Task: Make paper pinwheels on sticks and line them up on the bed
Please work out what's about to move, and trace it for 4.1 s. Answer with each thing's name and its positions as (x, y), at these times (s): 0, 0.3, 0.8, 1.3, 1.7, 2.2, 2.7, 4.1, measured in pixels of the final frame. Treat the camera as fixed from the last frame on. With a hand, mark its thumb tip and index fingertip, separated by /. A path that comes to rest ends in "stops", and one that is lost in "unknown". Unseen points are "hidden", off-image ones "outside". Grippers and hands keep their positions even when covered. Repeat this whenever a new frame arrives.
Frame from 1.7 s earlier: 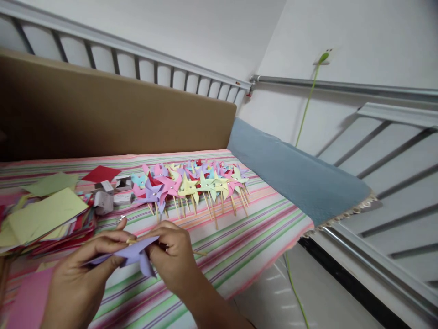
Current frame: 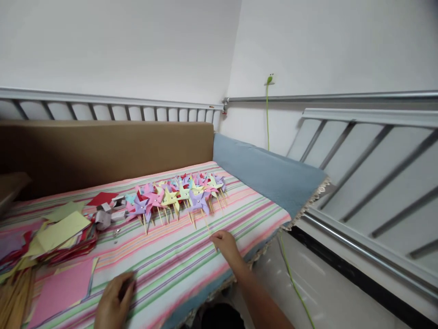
purple paper pinwheel on a wooden stick: (199, 202) (209, 197) (208, 191) (211, 188) (215, 186) (218, 186) stops
left hand: (136, 283)/(135, 274) (137, 281)/(136, 272) (135, 281)/(135, 272) (134, 281)/(134, 272) (135, 281)/(134, 272) (135, 281)/(134, 272) (135, 281)/(135, 272) (89, 289)/(78, 276)
right hand: (212, 237)/(212, 241) (217, 227)/(218, 229) (218, 219)/(219, 218) (222, 215)/(222, 214) (227, 210)/(228, 208) (229, 209)/(230, 208) (232, 207)/(232, 209) (121, 270)/(120, 273)

